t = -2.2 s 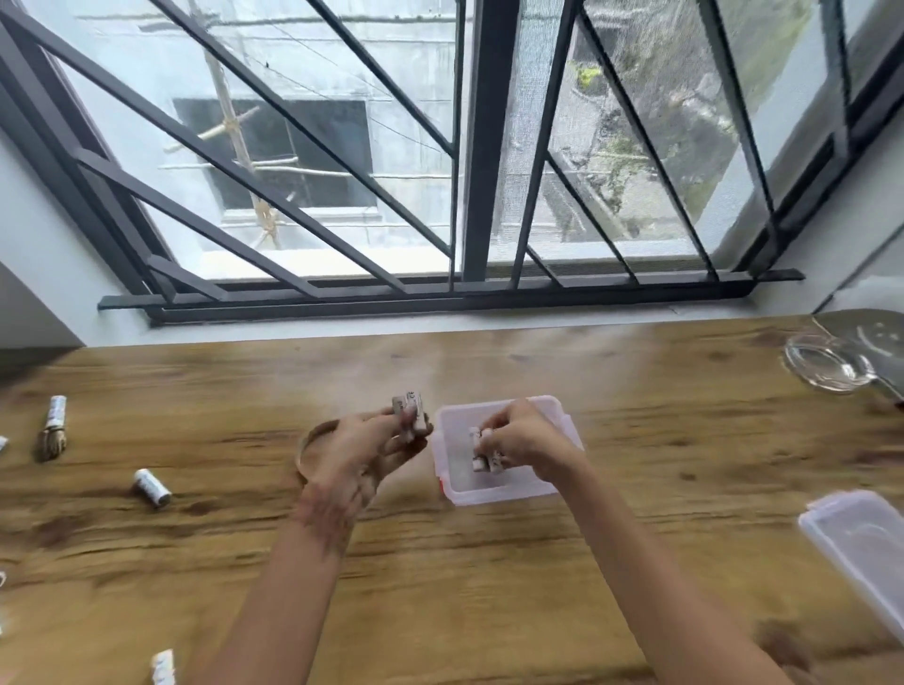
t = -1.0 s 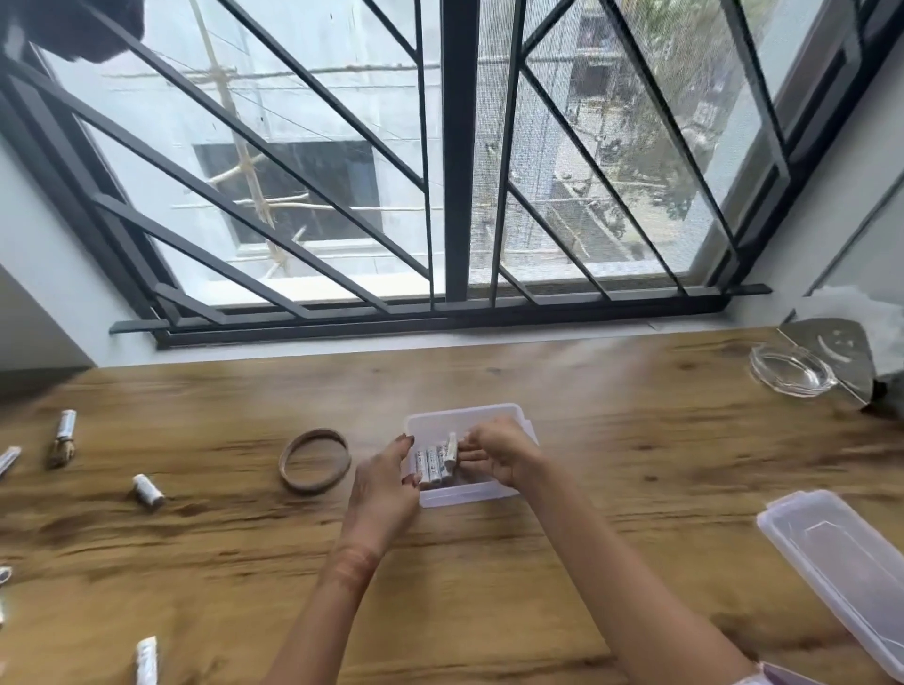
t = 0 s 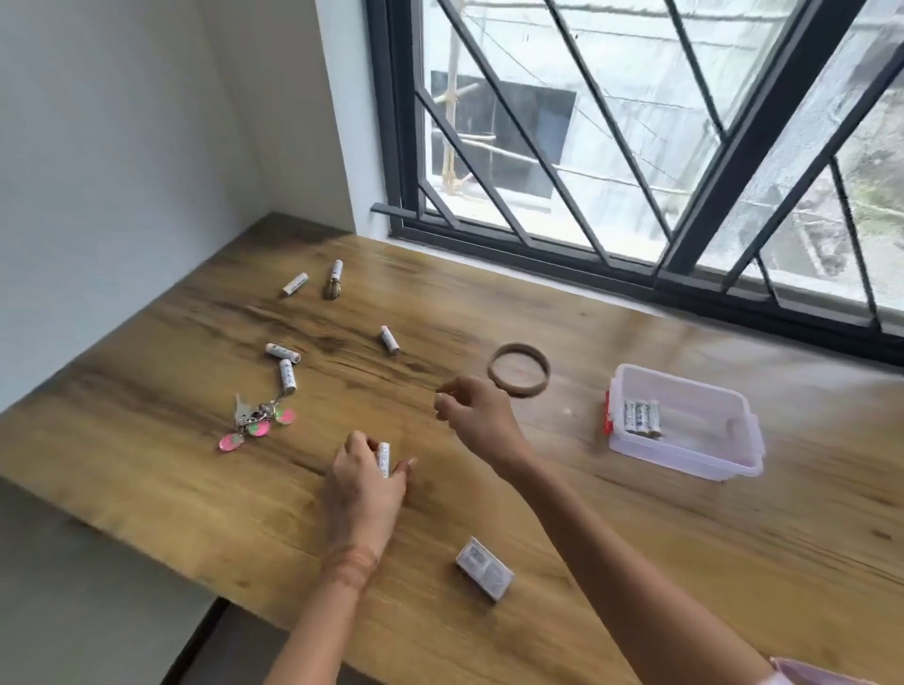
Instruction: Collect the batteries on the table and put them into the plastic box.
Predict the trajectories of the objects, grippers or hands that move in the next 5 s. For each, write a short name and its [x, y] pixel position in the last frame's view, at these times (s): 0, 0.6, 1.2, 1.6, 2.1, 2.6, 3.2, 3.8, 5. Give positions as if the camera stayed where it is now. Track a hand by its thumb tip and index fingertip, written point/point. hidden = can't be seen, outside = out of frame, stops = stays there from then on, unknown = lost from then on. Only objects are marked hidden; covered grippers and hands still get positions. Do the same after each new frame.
white battery: [383, 459] [308, 412] [290, 362] [378, 371] [594, 419] [653, 442] [743, 504] [831, 565] hidden
white battery: [388, 339] [399, 361] [410, 385] [462, 387] [669, 410] [671, 420] hidden hidden hidden
white battery: [287, 376] [287, 376] [281, 356] [371, 364] [588, 400] [627, 398] [674, 403] hidden hidden
left hand: [411, 456]/[375, 447] [310, 411]/[298, 410] [300, 370]/[283, 364] [385, 369]/[369, 363] [602, 409]/[601, 402] [643, 413]/[643, 406] [686, 416]/[685, 408] [693, 417]/[675, 419] [589, 431]/[582, 429]
right hand: [439, 395]/[435, 400] [373, 345]/[369, 330] [421, 390]/[409, 390] [458, 389]/[464, 392] [668, 416]/[666, 413] [697, 413]/[684, 423] [771, 504]/[767, 481] [827, 596]/[826, 569] [660, 413]/[662, 413]

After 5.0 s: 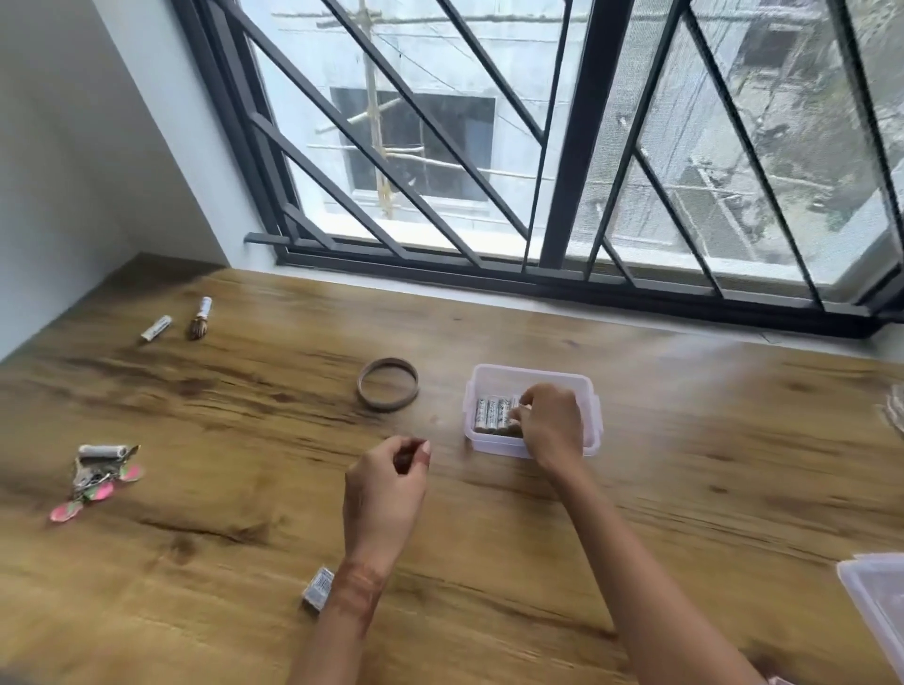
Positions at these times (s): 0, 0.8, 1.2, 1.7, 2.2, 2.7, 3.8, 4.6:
white battery: [102, 452] [102, 452] [118, 448] [102, 368] [151, 322] [165, 333] [385, 424] [488, 421]
white battery: [155, 328] [155, 328] [155, 328] [155, 328] [157, 324] [166, 331] [398, 423] [492, 411]
white battery: [205, 308] [205, 308] [205, 308] [205, 308] [205, 296] [244, 334] hidden [568, 420]
left hand: [425, 440]/[423, 439] [108, 459]/[112, 443] [100, 443]/[123, 422] [90, 367]/[97, 358] [147, 320]/[146, 316] [161, 328]/[162, 330] [397, 418]/[402, 421] [485, 422]/[510, 410]
right hand: [520, 407]/[524, 406] [249, 390]/[251, 395] [179, 381]/[188, 389] [172, 307]/[188, 310] [199, 299]/[203, 308] [229, 336]/[229, 338] [555, 398]/[564, 413] [482, 411]/[475, 414]

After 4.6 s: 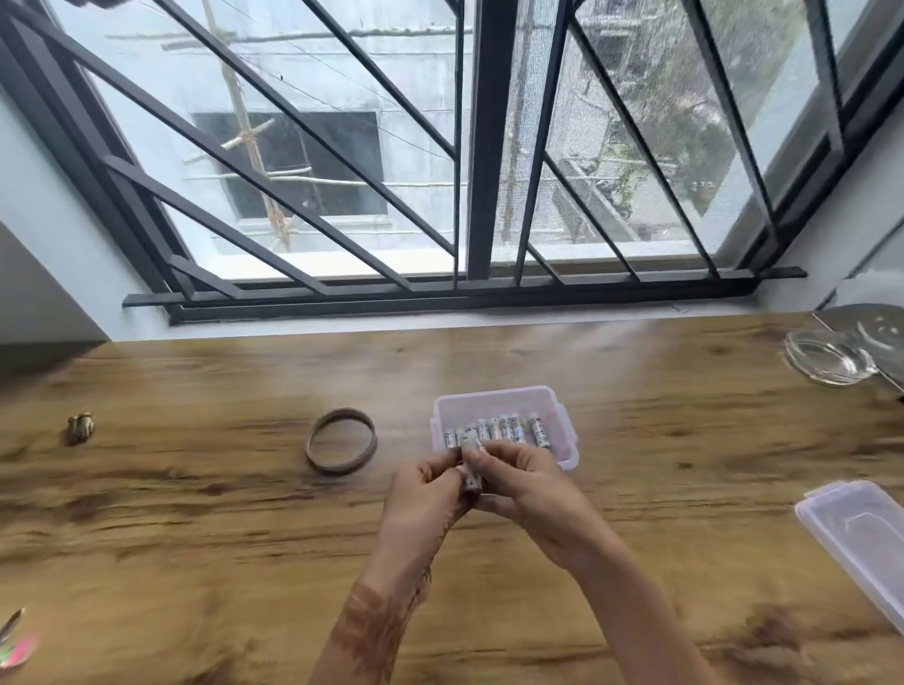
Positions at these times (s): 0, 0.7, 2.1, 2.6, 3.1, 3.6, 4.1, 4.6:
clear plastic lid: [859, 544] [859, 544] [859, 544] [888, 568] [676, 443] [502, 429] stops
left hand: [469, 466]/[497, 451] [418, 447]/[437, 436] [490, 465]/[508, 458] [563, 484]/[582, 479] [466, 459]/[480, 449] [440, 450]/[436, 446] [444, 457]/[444, 452] [457, 455]/[456, 435]
right hand: [463, 456]/[454, 459] [490, 466]/[478, 447] [673, 507]/[728, 436] [809, 540]/[858, 489] [632, 482]/[644, 391] [475, 480]/[448, 417] [467, 482]/[456, 406] [546, 429]/[561, 408]

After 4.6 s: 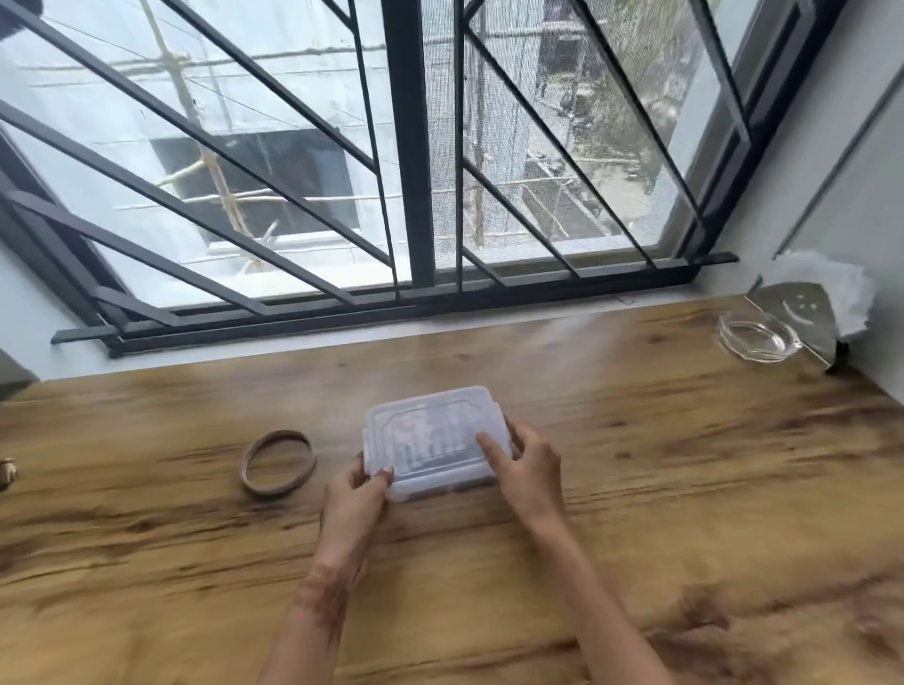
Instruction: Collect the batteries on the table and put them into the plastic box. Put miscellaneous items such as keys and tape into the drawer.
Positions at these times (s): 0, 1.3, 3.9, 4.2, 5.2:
clear plastic box with red latches: [436, 449] [437, 448] hidden outside [868, 415]
clear plastic lid: [435, 436] [440, 439] hidden outside hidden
left hand: [391, 467]/[391, 447] [383, 462]/[368, 434] [639, 417]/[658, 415] [636, 419]/[649, 414] [262, 614]/[277, 602]

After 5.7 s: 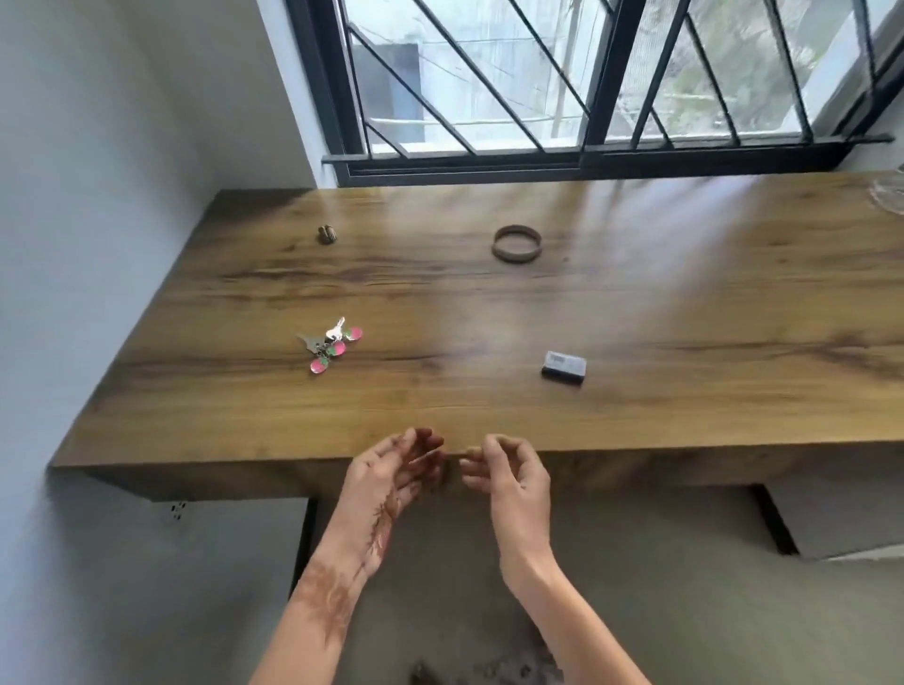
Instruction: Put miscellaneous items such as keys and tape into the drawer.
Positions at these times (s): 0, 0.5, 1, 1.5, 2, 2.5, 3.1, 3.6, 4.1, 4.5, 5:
wooden drawer: [424, 476] [381, 476] [379, 488] [376, 508] [377, 504] [375, 536] [374, 582] [373, 571] stops
keys with pink strawberry charms: [329, 345] [329, 345] [329, 345] [329, 345] [329, 345] [329, 345] [329, 345] [329, 345] [329, 345] [339, 338] [361, 401]
small matchbox: [564, 367] [564, 367] [564, 367] [564, 367] [564, 367] [564, 367] [564, 367] [564, 367] [564, 367] [552, 355] [549, 383]
left hand: [414, 433]/[435, 434] [313, 499]/[371, 499] [292, 523]/[360, 515] [310, 542]/[364, 542] [386, 546]/[348, 486] [374, 644]/[338, 568] outside [372, 644]/[328, 557] [331, 383]/[327, 343] [332, 353]/[323, 336] [363, 374]/[357, 380]
right hand: [487, 437]/[481, 442] [540, 493]/[482, 497] [547, 511]/[489, 517] [524, 539]/[488, 545] [422, 543]/[459, 489] [420, 636]/[464, 564] outside/[465, 681] [421, 608]/[470, 535] [546, 360]/[555, 333] [549, 364]/[558, 345] [538, 386]/[552, 366]

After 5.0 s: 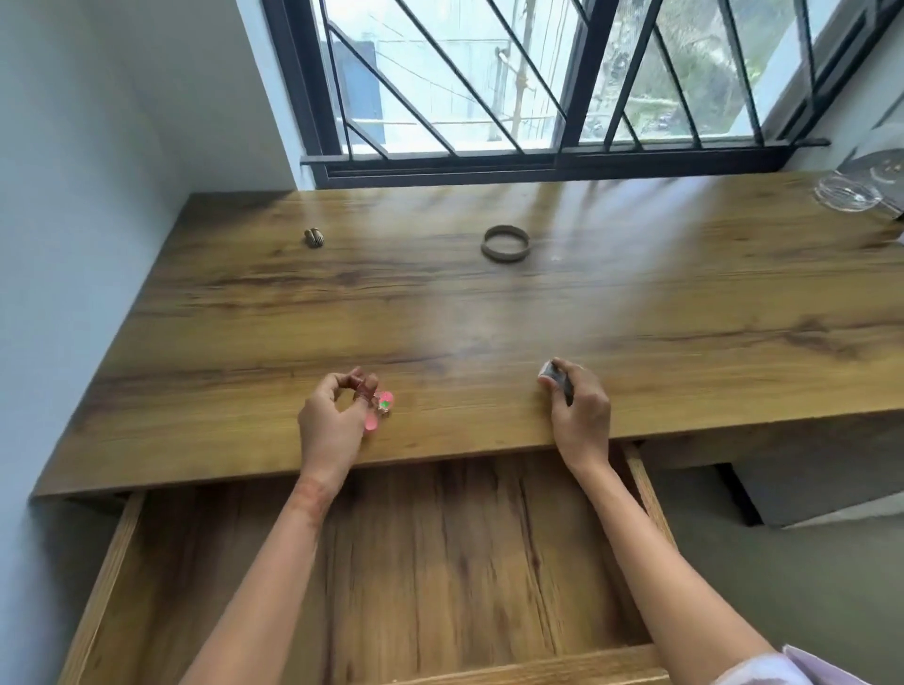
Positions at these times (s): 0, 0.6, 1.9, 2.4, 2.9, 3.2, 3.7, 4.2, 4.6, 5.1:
keys with pink strawberry charms: [374, 405] [470, 595] [474, 575] stops
small matchbox: [555, 377] [550, 568] [548, 557] stops
brown tape ring: [506, 243] [506, 243] [506, 243] [506, 243] [491, 243] [479, 244] [423, 413] [378, 571] [373, 574] [364, 614]
small dark hair claw clip: [314, 237] [314, 237] [314, 237] [314, 237] [316, 241] [321, 276] [324, 450] [293, 577] [295, 584] [287, 621]
left hand: [374, 377]/[369, 384] [467, 540]/[462, 560] [393, 351]/[386, 344] [364, 277]/[325, 241] [319, 248]/[325, 241] [320, 282]/[319, 258] [344, 450]/[327, 430] [300, 577]/[293, 565] [293, 585]/[273, 576] [323, 674]/[297, 657]
right hand: [544, 381]/[555, 361] [538, 567]/[560, 561] [477, 330]/[492, 323] [471, 260]/[492, 240] [489, 271]/[485, 262] [479, 280]/[472, 272] [436, 454]/[426, 447] [411, 615]/[412, 620] [409, 600]/[400, 598] outside/[431, 630]

